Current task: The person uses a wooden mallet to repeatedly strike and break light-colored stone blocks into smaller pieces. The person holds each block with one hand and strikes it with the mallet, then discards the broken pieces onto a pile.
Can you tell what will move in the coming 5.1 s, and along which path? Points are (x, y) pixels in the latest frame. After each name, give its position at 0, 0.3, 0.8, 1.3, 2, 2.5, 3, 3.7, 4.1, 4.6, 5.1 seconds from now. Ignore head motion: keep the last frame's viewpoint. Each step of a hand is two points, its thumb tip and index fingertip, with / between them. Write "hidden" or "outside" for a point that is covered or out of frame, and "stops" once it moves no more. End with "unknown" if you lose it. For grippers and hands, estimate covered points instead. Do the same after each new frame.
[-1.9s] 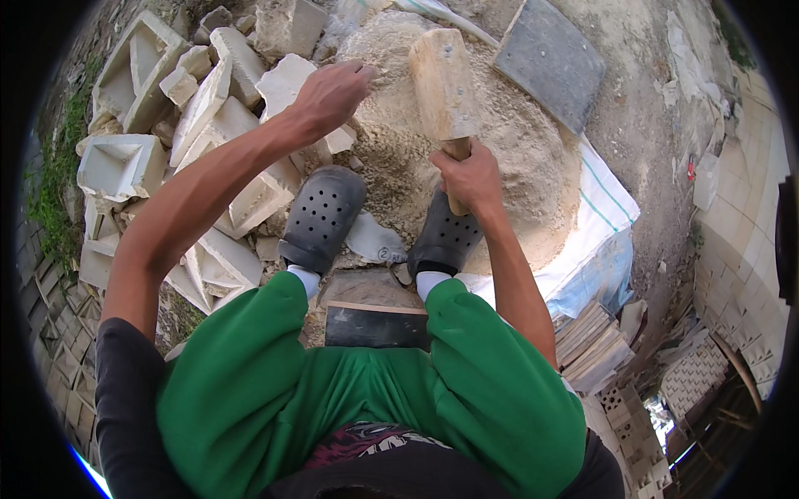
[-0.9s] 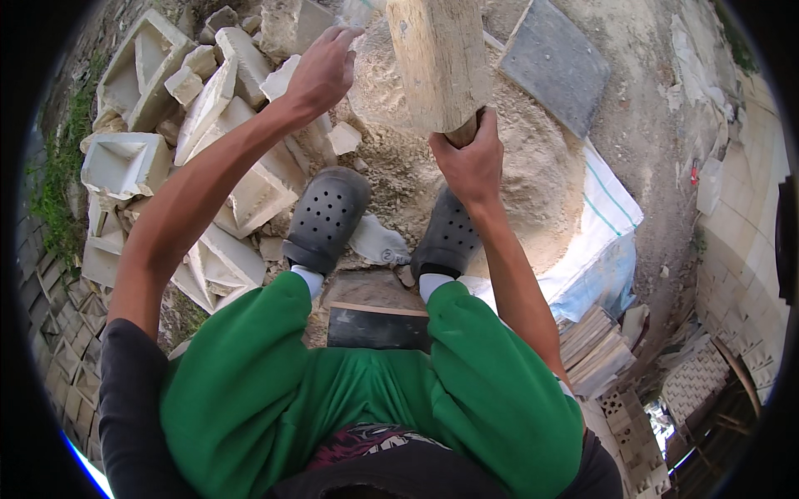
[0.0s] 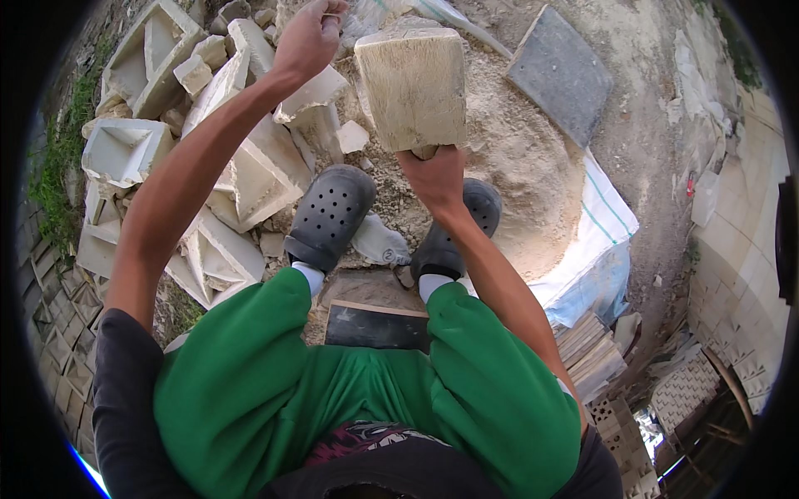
wooden mallet: (413, 95) (426, 87) (428, 88) (432, 82) (438, 93) (456, 99) (726, 254) (732, 387) (732, 398) (729, 409) (714, 399)
left hand: (333, 17)/(340, 7) (337, 23)/(341, 14) (342, 22)/(348, 16) outside (343, 23)/(352, 15) (358, 39)/(366, 26) (469, 129)/(444, 81) (489, 134)/(482, 91) (499, 159)/(495, 116) (515, 164)/(512, 121) (461, 141)/(464, 103)
right hand: (396, 145)/(420, 146) (409, 136)/(430, 145) (406, 140)/(427, 145) (403, 133)/(423, 136) (423, 142)/(433, 154) (447, 153)/(454, 158) (681, 309)/(680, 307) (657, 440)/(655, 410) (659, 453)/(655, 428) (645, 464)/(645, 435) (626, 465)/(633, 429)

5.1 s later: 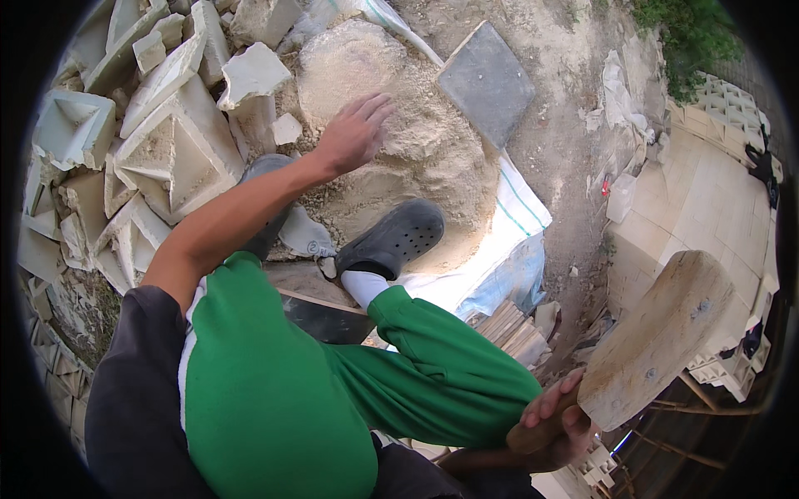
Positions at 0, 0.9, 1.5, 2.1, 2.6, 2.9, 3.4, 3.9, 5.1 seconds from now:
wooden mallet: (647, 343) (629, 327) (555, 230) (360, 83) (359, 97) (359, 100) (393, 98) (371, 105) (422, 98)
small light stone chunk: (287, 128) (275, 122) hidden hidden (280, 129) (280, 129) hidden hidden (337, 90)
left hand: (384, 137)/(390, 102) (313, 141)/(316, 132) (334, 97)/(336, 77) (313, 146)/(312, 131) (314, 149)/(316, 145) (316, 149)/(315, 148) (334, 105)/(338, 82) (298, 145)/(293, 114) (332, 113)/(326, 73)
right hand: (578, 410)/(573, 380) (538, 421)/(550, 375) (518, 313)/(525, 294) (343, 129)/(364, 133) (342, 143)/(364, 143) (352, 148)/(371, 148) (368, 145)/(384, 146) (349, 148)/(369, 143) (384, 142)/(398, 143)

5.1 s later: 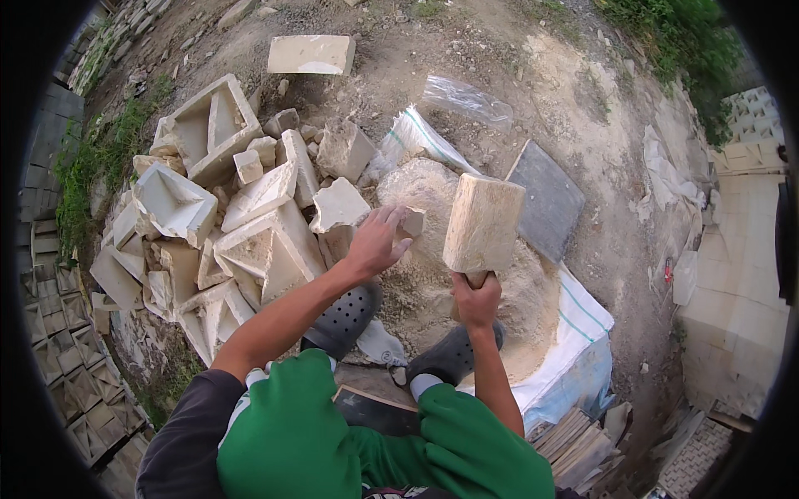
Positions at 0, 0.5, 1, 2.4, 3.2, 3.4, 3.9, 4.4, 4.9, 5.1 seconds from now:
wooden mallet: (482, 227) (456, 222) (463, 235) (455, 241) (454, 227) (457, 225) (490, 230) (453, 229) (492, 212) (439, 227)
left hand: (407, 242)/(401, 206) (400, 233)/(393, 211) (405, 240)/(403, 215) (402, 220)/(393, 213) (399, 220)/(392, 217) (399, 221)/(392, 218) (400, 221)/(393, 218) (400, 221)/(393, 220) (399, 222)/(393, 214) (401, 222)/(395, 214)
right hand: (451, 269)/(464, 268) (437, 265)/(455, 262) (447, 276)/(470, 266) (426, 284)/(433, 279) (433, 275)/(441, 275) (427, 276)/(437, 275) (435, 273)/(440, 271) (423, 279)/(430, 276) (431, 262)/(436, 256) (423, 273)/(432, 269)

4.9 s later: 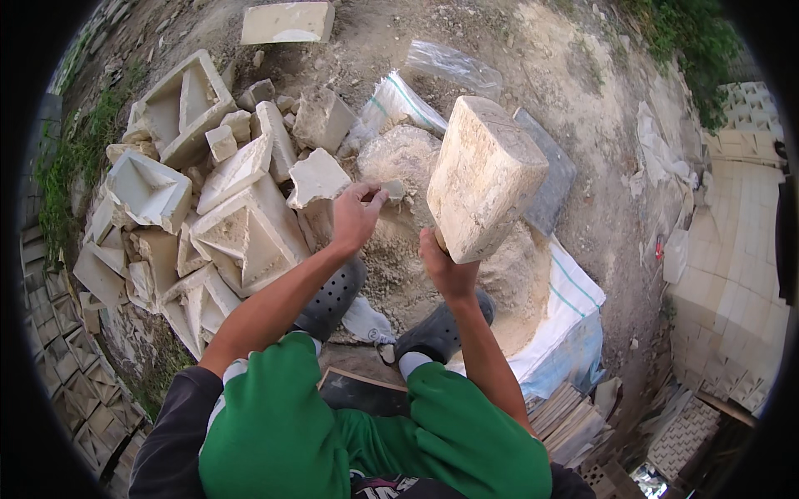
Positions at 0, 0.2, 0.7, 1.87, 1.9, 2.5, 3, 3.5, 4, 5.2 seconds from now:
wooden mallet: (483, 182) (426, 198) (422, 199) (468, 183) (476, 182) (444, 217) (427, 227) (420, 201) (421, 203) (420, 195)
small light stone chunk: (392, 190) (390, 190) (388, 191) (388, 194) (387, 193) (387, 192) (373, 206) (372, 205) (373, 208) (379, 202)
left hand: (384, 193)/(378, 185) (386, 193)/(379, 185) (386, 192)/(379, 184) (382, 194)/(376, 186) (382, 194)/(376, 186) (381, 195)/(376, 182) (372, 216)/(366, 199) (379, 210)/(367, 193) (382, 213)/(363, 209) (386, 207)/(365, 209)
right hand: (419, 236)/(423, 229) (411, 246)/(420, 242) (413, 248)/(422, 244) (421, 243)/(425, 232) (422, 243)/(425, 231) (418, 266)/(427, 268) (407, 270)/(418, 268) (404, 251)/(416, 247) (405, 251)/(414, 249) (412, 248)/(424, 244)

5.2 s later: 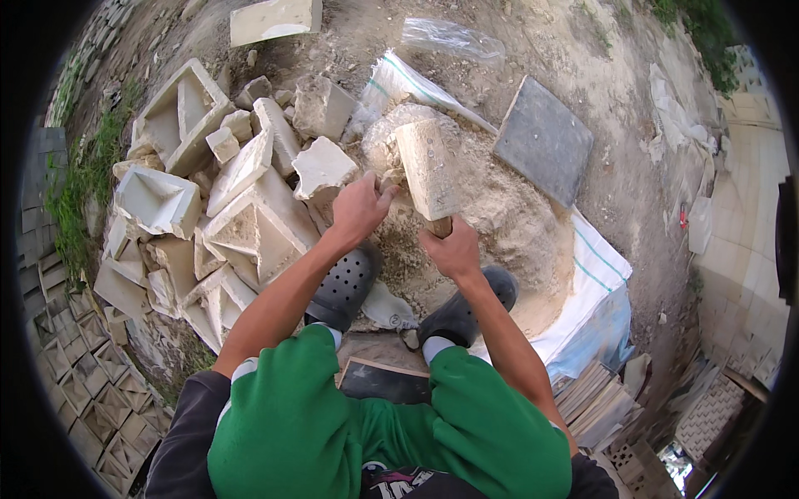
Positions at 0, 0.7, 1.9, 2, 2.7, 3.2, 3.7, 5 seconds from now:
wooden mallet: (428, 173) (443, 190) (441, 190) (441, 183) (454, 151) (437, 154) (491, 141) (484, 156)
left hand: (395, 190)/(374, 193) (396, 192)/(377, 194) (390, 195)/(371, 199) (390, 197)/(371, 198) (389, 191)/(370, 199) (387, 189)/(370, 199) (388, 174)/(371, 178) (398, 175)/(382, 181)
right hand: (425, 229)/(437, 224) (426, 243)/(439, 235) (433, 246)/(445, 242) (437, 242)/(447, 237) (448, 216)/(456, 212) (449, 218)/(462, 213) (463, 217)/(472, 211) (452, 227)/(462, 227)

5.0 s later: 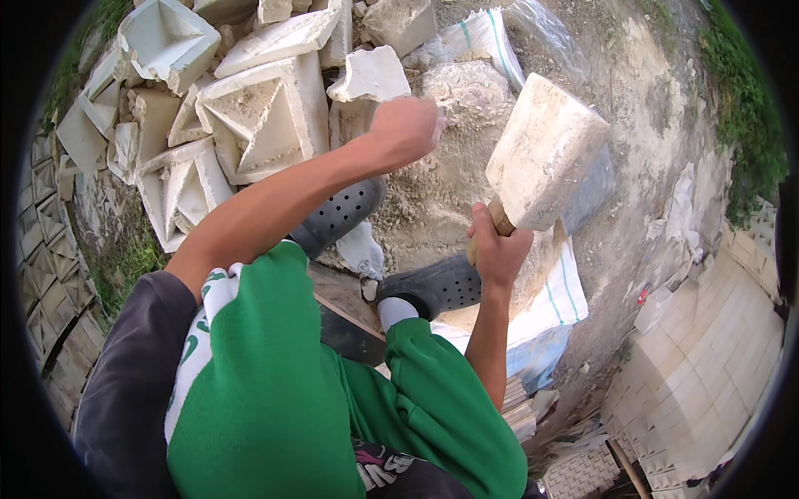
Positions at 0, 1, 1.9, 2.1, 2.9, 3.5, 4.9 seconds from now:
wooden mallet: (543, 156) (494, 166) (521, 153) (519, 156) (501, 148) (516, 139) (510, 156)
left hand: (447, 125)/(424, 122) (435, 112)/(413, 117) (448, 95)/(424, 101) (451, 104)/(426, 109) (462, 111)/(436, 111) (453, 116)/(428, 122) (437, 141)/(412, 150)
right hand: (479, 203)/(486, 208) (452, 212)/(458, 217) (472, 197)/(478, 203) (471, 198)/(475, 205) (460, 195)/(466, 200) (458, 184)/(466, 185) (464, 201)/(473, 198)

